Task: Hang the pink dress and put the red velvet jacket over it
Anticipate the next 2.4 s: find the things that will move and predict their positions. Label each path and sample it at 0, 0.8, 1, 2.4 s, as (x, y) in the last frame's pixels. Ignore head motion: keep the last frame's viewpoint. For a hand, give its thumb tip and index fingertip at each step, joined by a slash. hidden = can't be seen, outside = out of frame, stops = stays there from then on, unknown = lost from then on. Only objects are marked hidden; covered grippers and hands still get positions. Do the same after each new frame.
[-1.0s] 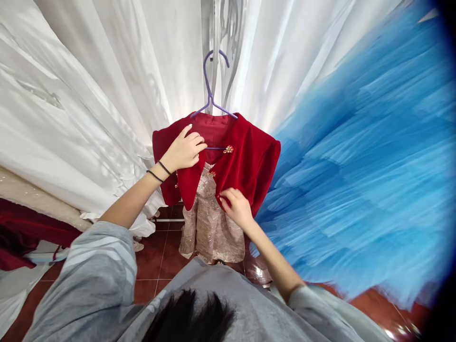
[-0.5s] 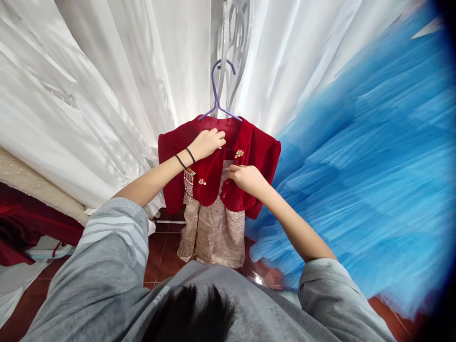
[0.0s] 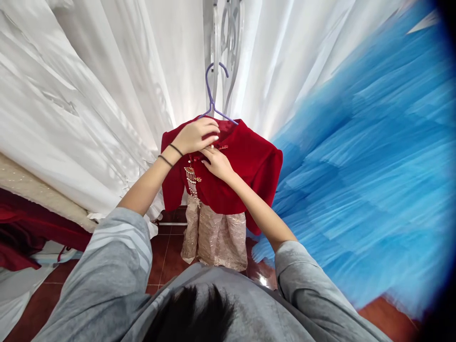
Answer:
red velvet jacket: (221, 177) (211, 160) (209, 162) (217, 168)
left hand: (213, 136)/(216, 135) (234, 183)/(232, 162) (225, 176)/(228, 163) (185, 158)/(178, 151)
right hand: (205, 158)/(196, 151) (249, 123)/(251, 135) (247, 125)/(249, 137) (246, 188)/(268, 185)

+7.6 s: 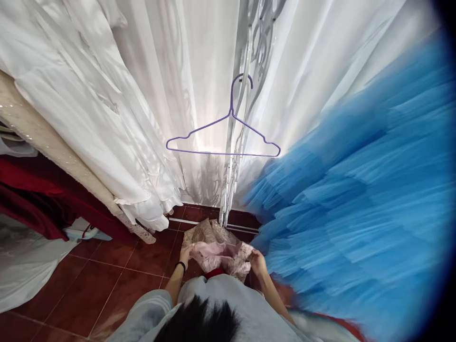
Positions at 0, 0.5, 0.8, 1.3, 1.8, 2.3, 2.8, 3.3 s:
pink brocade dress: (215, 249) (214, 217) (212, 213) (220, 206) (244, 197) (242, 197) (235, 199) (224, 202)
right hand: (251, 247)/(253, 252) (251, 199)/(256, 192) (254, 193)/(257, 189) (276, 193)/(281, 185) (305, 147)/(310, 142) (304, 143)/(306, 139) (278, 144)/(288, 145) (280, 153)/(276, 153)

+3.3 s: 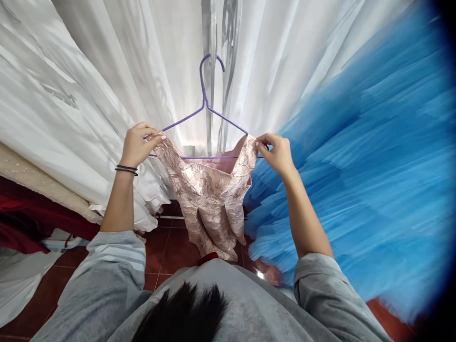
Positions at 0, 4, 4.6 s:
red velvet jacket: (209, 257) (242, 236) (222, 212)
pink brocade dress: (210, 198) (208, 187) (208, 187)
left hand: (167, 137)/(163, 139) (199, 216)/(197, 220) (174, 190)/(176, 189)
right hand: (261, 145)/(257, 145) (260, 205)/(262, 204) (278, 195)/(268, 190)

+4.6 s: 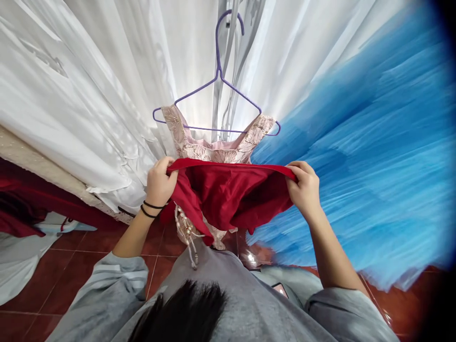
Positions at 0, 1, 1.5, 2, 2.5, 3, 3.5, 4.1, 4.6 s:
red velvet jacket: (229, 193) hidden hidden (183, 141) (186, 135) (151, 137) (196, 141) (190, 144) (192, 150)
pink brocade dress: (214, 152) (213, 177) (221, 209) stops
left hand: (178, 172)/(180, 171) (198, 168)/(199, 162) (205, 176)/(209, 171) (177, 156)/(184, 163) (169, 136)/(167, 131) (114, 101)/(114, 98) (202, 165)/(195, 174) (153, 119)/(155, 127) (166, 117)/(164, 131)

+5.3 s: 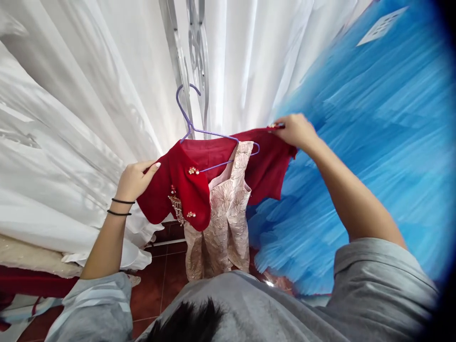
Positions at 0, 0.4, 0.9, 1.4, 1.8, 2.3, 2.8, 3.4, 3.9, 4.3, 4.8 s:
red velvet jacket: (203, 174) (209, 178) (207, 177) (215, 177) (211, 180) (209, 184) (214, 198) (211, 188) (214, 188) (210, 181) (210, 181)
pink brocade dress: (221, 219) (221, 219) (221, 219) (221, 219) (221, 219) (221, 219) (221, 219) (211, 257) stops
left hand: (159, 165)/(159, 170) (155, 171)/(156, 174) (197, 171)/(196, 160) (217, 131)/(209, 142) (194, 181)/(193, 176) (198, 161)/(195, 161) (200, 153)/(201, 151) (191, 175)/(189, 182) (188, 162)/(185, 165) (191, 172)/(194, 171) (200, 167)/(198, 168)
right hand: (274, 129)/(273, 125) (213, 198)/(209, 171) (224, 191)/(221, 178) (262, 150)/(257, 158) (265, 166)/(261, 158) (222, 187)/(221, 188) (189, 171)/(185, 168) (206, 237)/(209, 235) unknown

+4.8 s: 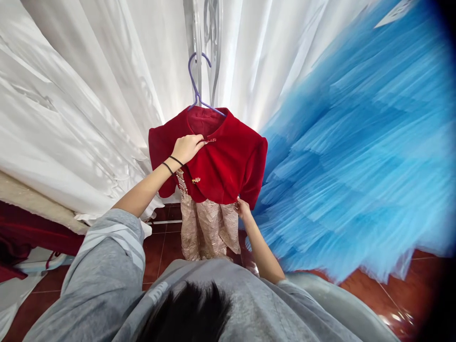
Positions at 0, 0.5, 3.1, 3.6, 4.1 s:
red velvet jacket: (212, 160) (209, 163) hidden hidden (207, 270)
pink brocade dress: (209, 228) (209, 228) (204, 200) stops
left hand: (205, 143)/(202, 145) (172, 135)/(170, 128) (162, 190)/(171, 192) (152, 184)/(166, 178) (159, 144)/(160, 142)
right hand: (236, 197)/(237, 202) (238, 139)/(247, 121) unknown

